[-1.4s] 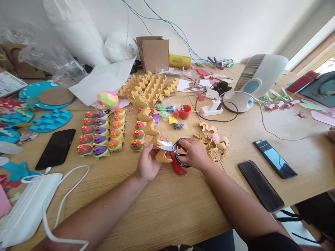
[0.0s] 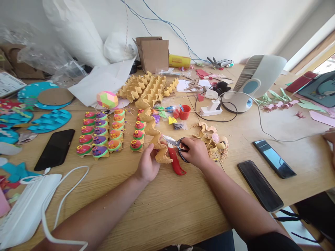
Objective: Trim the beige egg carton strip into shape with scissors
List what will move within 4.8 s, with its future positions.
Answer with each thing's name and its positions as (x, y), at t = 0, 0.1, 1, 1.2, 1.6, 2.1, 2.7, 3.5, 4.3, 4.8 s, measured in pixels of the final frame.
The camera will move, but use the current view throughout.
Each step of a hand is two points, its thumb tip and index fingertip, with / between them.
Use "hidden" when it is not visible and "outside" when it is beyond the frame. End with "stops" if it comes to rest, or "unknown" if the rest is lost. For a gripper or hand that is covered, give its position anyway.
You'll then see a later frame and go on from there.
beige egg carton strip: (151, 130) (151, 130) (152, 130) (151, 130) (151, 130) (150, 129) (156, 132) (162, 133) stops
left hand: (153, 142)/(162, 139) (154, 142)/(161, 138) (154, 142)/(163, 139) (154, 142)/(161, 137) (154, 142)/(162, 136) (154, 142)/(162, 136) (156, 146)/(162, 143) (164, 149)/(167, 143) stops

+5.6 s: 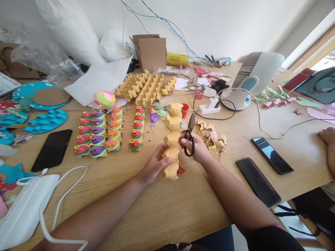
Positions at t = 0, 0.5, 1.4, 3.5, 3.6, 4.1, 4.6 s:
beige egg carton strip: (173, 139) (172, 149) (164, 149) hidden (161, 151) (164, 145) (166, 145)
black-handled scissors: (189, 132) (188, 138) (183, 138) (181, 139) (182, 139) (180, 142) (179, 142)
left hand: (171, 157)/(172, 148) (162, 151)/(169, 141) (154, 143)/(164, 146) unknown
right hand: (178, 141)/(181, 141) (176, 150)/(179, 149) (175, 142)/(183, 142) (174, 143)/(184, 146) (174, 143)/(185, 146) (172, 146)/(187, 148) (172, 147)/(185, 150)

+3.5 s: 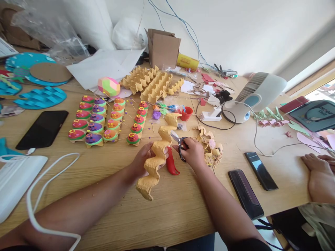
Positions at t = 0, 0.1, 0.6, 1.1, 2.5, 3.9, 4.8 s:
beige egg carton strip: hidden (160, 150) (164, 145) stops
right hand: (173, 144)/(182, 148) (173, 144)/(183, 149) (172, 147)/(185, 152) (171, 148)/(183, 153) (171, 152)/(181, 154) (171, 153)/(180, 155) (171, 154)/(182, 156)

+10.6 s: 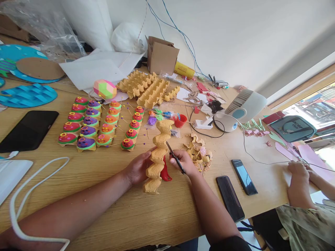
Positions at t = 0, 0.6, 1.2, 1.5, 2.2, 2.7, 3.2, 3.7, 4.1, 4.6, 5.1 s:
beige egg carton strip: (159, 155) (159, 155) (159, 155) (159, 155) (159, 155) (158, 154) (157, 155) (161, 157) (162, 158) (163, 160) (164, 162)
black-handled scissors: (174, 155) (174, 156) (174, 155) (175, 156) (175, 155) (174, 156) (176, 151) stops
left hand: (152, 152)/(159, 148) (152, 152)/(159, 149) (151, 152)/(159, 149) (152, 152)/(159, 149) (151, 153)/(159, 150) (151, 153)/(159, 151) (152, 153)/(158, 150) (154, 152)/(161, 150) (156, 153)/(164, 154) (157, 155)/(170, 156) (158, 156)/(170, 158)
right hand: (168, 160)/(175, 163) (168, 160)/(175, 163) (168, 161)/(175, 162) (169, 160)/(175, 162) (170, 159)/(174, 163) (169, 161)/(175, 163) (171, 156)/(174, 160) (169, 153)/(175, 157) stops

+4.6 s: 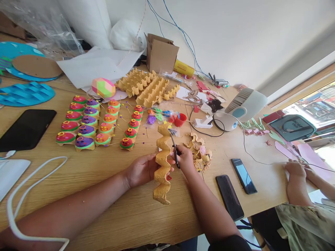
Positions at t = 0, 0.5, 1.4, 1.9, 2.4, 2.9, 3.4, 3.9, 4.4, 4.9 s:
beige egg carton strip: (163, 160) (163, 161) (161, 155) (164, 156) (166, 156) (166, 156) (168, 155) (167, 155) (167, 155) (169, 153)
black-handled scissors: (175, 148) (174, 149) (177, 142) (178, 143) (179, 143) (178, 143) (179, 143) (178, 142) (178, 142) (181, 141)
left hand: (157, 154)/(169, 155) (157, 155)/(170, 157) (160, 158)/(164, 151) (158, 153)/(167, 150) (160, 155)/(166, 152) (160, 155)/(166, 152) (161, 156)/(162, 157) (162, 156)/(162, 158) (162, 155)/(161, 158) (158, 152)/(156, 157)
right hand: (168, 152)/(176, 156) (166, 152)/(175, 157) (170, 151)/(169, 150) (170, 151)/(171, 149) (171, 151)/(171, 150) (171, 151)/(171, 152) (172, 150)/(172, 151) (171, 150)/(172, 151) (171, 150)/(171, 150) (174, 148)/(176, 149)

